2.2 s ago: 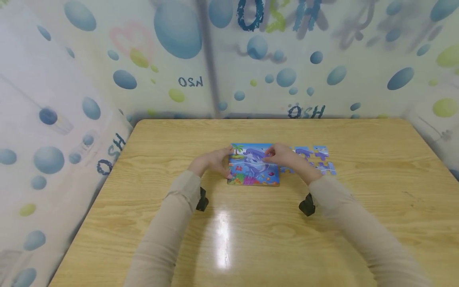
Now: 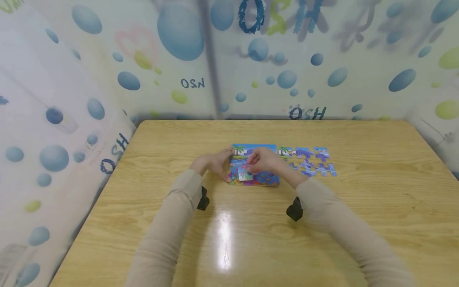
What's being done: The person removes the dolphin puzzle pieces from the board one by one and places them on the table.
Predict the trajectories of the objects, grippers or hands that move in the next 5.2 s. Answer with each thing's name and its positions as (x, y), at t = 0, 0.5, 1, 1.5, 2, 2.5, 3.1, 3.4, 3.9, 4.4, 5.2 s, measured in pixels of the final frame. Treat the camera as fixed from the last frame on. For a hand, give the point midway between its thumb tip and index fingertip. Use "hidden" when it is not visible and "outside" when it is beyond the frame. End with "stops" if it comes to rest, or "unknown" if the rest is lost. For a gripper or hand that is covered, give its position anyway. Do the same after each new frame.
green and orange coral corner puzzle piece: (245, 174) (268, 174) (289, 182) (291, 185) stops
right hand: (244, 167) (267, 167) (288, 174) (291, 180) (288, 177) (267, 168) (246, 170) (245, 174) (245, 175) (244, 176) (245, 170)

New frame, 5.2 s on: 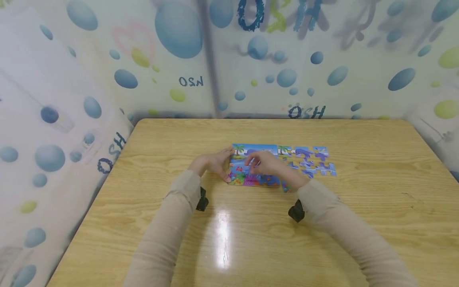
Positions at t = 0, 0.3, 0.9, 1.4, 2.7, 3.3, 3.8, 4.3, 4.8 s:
pink coral and blue puzzle piece: (255, 179) (262, 175) (276, 175) (301, 177) (314, 187) stops
right hand: (244, 170) (253, 168) (267, 168) (292, 172) (306, 181) (291, 169) (270, 168) (264, 173) (262, 169)

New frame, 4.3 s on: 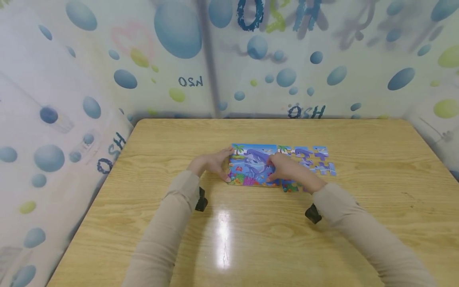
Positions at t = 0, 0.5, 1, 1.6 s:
blue corner puzzle piece with red fish: (272, 180) (270, 178) (273, 170) hidden
right hand: (264, 173) (262, 169) (271, 166) unknown

